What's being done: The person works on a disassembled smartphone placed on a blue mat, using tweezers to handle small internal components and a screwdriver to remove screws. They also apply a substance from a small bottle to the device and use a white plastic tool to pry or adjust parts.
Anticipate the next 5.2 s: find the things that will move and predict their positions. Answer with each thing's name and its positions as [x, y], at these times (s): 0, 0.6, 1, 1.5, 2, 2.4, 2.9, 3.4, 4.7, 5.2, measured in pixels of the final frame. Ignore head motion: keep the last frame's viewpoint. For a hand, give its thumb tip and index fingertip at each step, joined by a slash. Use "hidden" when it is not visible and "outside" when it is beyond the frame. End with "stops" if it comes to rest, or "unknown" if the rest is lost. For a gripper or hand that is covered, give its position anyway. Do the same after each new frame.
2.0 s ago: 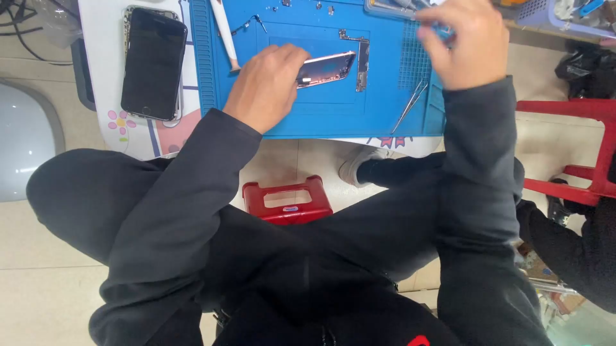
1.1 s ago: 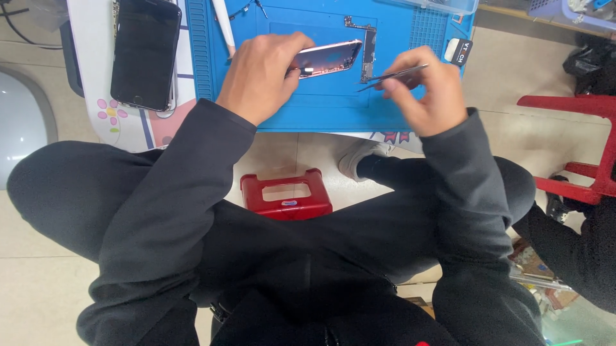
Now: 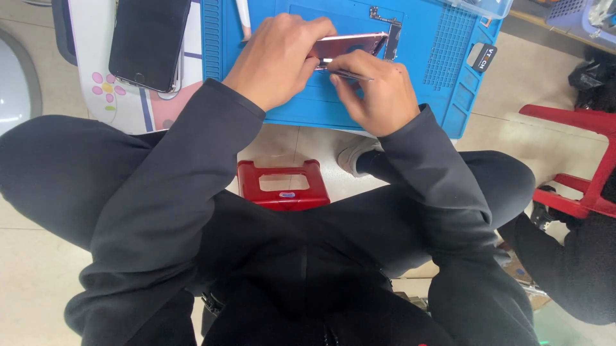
rose-gold phone housing: [342, 50] [344, 49] [349, 52] [340, 61] [340, 61] [340, 60] [356, 58] [363, 58] [358, 59] [357, 56]
metal tweezers: [348, 74] [346, 71] outside outside outside outside outside [448, 55] [428, 92] [410, 91]
left hand: [313, 55]/[326, 41] [310, 57]/[325, 41] [299, 49]/[322, 51] [325, 54]/[329, 61] [316, 54]/[328, 58] [320, 53]/[328, 58] [334, 79]/[336, 58] [357, 50]/[368, 41] [360, 48]/[362, 51] [360, 46]/[361, 47]
right hand: [337, 75]/[332, 70] [336, 73]/[332, 68] outside outside outside outside outside [405, 48]/[403, 47] [392, 73]/[390, 72] [382, 67]/[375, 73]

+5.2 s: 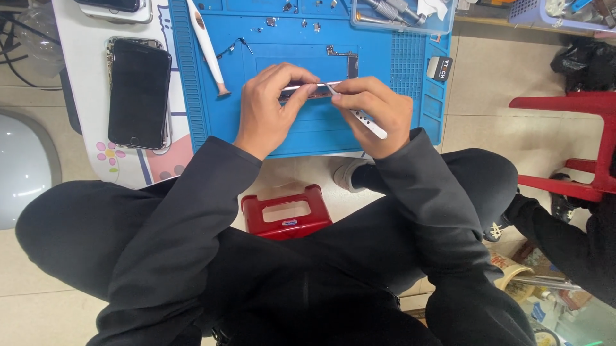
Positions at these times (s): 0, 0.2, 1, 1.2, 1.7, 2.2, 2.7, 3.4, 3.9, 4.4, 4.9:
metal tweezers: [358, 113] [354, 114] [354, 115] [352, 114] [365, 100] [326, 110] [319, 102] stops
left hand: [313, 82]/[314, 83] [314, 83]/[314, 84] [314, 84]/[314, 84] [313, 83]/[314, 84] [287, 97]/[306, 69] [285, 89]/[306, 71] [286, 87]/[301, 77] [286, 88]/[302, 82] [283, 93]/[300, 82] [284, 90]/[294, 84] [286, 89]/[295, 84]
right hand: [336, 96]/[330, 103] [335, 100]/[333, 103] [333, 101]/[331, 101] [331, 100]/[331, 96] [346, 89]/[346, 88] [313, 105]/[314, 105] [308, 98]/[308, 97] stops

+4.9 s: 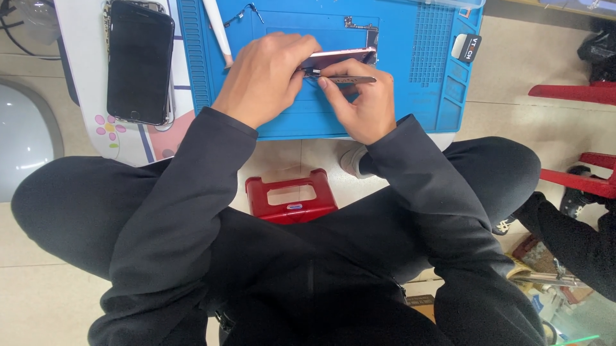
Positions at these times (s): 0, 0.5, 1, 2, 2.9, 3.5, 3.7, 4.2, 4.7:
rose-gold phone housing: [333, 62] [333, 62] [335, 61] [332, 62] [317, 61] [315, 61] [315, 60] [313, 61] [309, 63]
metal tweezers: [344, 79] [344, 81] [424, 124] [372, 128] stops
silver precision screwdriver: hidden hidden outside outside [334, 64] [338, 50] [338, 51] [337, 51] [327, 49]
left hand: [300, 65]/[311, 60] [296, 65]/[308, 63] [299, 66]/[306, 65] [293, 66]/[314, 54] [295, 69]/[307, 55] [296, 68]/[305, 55] [296, 66]/[304, 55] [296, 66]/[302, 56] [292, 68]/[298, 59]
right hand: [323, 77]/[321, 76] [322, 79]/[323, 75] [420, 105]/[412, 96] outside [326, 74]/[331, 72] [329, 55]/[330, 53] [328, 55]/[330, 53] [328, 56]/[329, 53] [319, 51]/[324, 53]

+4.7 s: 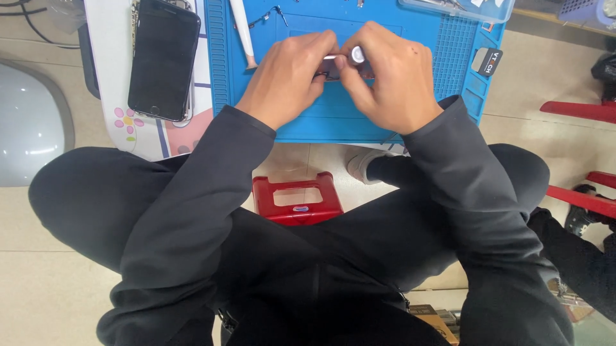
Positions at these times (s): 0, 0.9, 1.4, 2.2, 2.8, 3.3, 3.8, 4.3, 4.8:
rose-gold phone housing: [332, 67] [327, 66] [322, 66] [324, 64] [317, 63] [318, 66] [317, 68] [330, 67] [352, 68]
silver precision screwdriver: [355, 56] hidden hidden hidden hidden hidden hidden hidden outside
left hand: [314, 71]/[322, 63] [313, 71]/[317, 67] [315, 72]/[313, 66] [311, 71]/[312, 68] [319, 73]/[315, 70] [320, 73]/[315, 74] [322, 72]/[311, 76] [325, 71]/[325, 69] [325, 77]/[331, 64]
right hand: [345, 56]/[349, 59] [328, 41]/[342, 40] [326, 36]/[333, 38] [343, 45]/[330, 38] [330, 43]/[336, 39] [337, 53]/[339, 47] [330, 56]/[320, 43] [343, 62]/[332, 49] outside

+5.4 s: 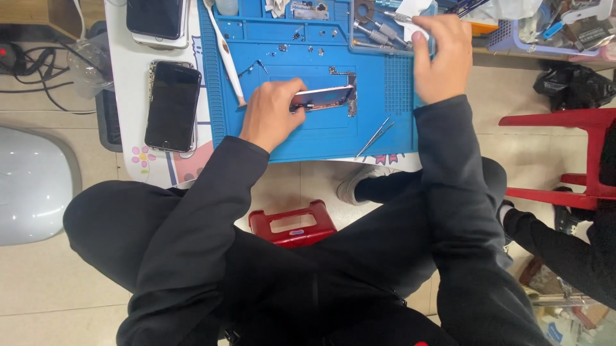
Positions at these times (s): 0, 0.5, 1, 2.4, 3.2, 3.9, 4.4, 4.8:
rose-gold phone housing: [321, 98] [327, 91] [320, 107] [308, 125] [302, 115] stops
thin black flex cable: [253, 65] [253, 65] [253, 65] [253, 65] [253, 65] [253, 65] [269, 74] [285, 82]
left hand: [297, 105]/[301, 98] [324, 109]/[320, 113] [318, 127]/[313, 124] [310, 112]/[298, 88] [282, 113]/[274, 92] [291, 105]/[292, 90] [258, 54]/[255, 54] [284, 68]/[287, 64]
right hand: [420, 34]/[414, 20] [336, 119]/[333, 105] [333, 117]/[327, 122] [325, 124]/[320, 117] [380, 125]/[386, 114] [387, 132]/[388, 129] [385, 132]/[385, 129] [378, 116]/[382, 119]

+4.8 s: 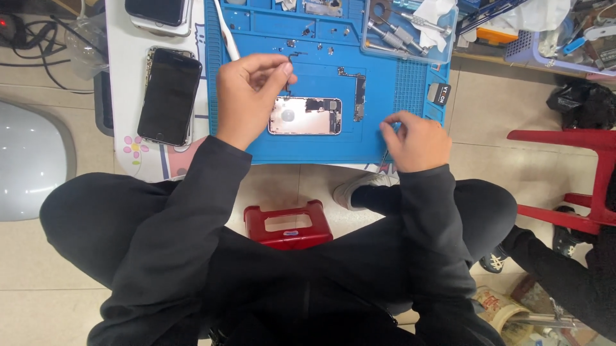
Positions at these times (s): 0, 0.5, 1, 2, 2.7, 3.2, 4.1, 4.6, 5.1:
metal tweezers: [387, 152] [388, 139] stops
thin black flex cable: [288, 82] [288, 115] [274, 114] stops
left hand: [288, 66]/[291, 63] [287, 93]/[293, 92] [271, 106]/[274, 93] [278, 129]/[271, 128] [271, 130]/[271, 129] [268, 127]/[268, 129] [269, 126]/[268, 128] [271, 126]/[274, 130] [271, 127]/[277, 128]
right hand: [384, 123]/[388, 126] [292, 135]/[290, 131] [290, 122]/[287, 120] [294, 117]/[298, 123] [289, 121]/[295, 128] [290, 123]/[294, 127] [293, 126]/[291, 129] [297, 125]/[289, 130] [301, 128]/[288, 131]

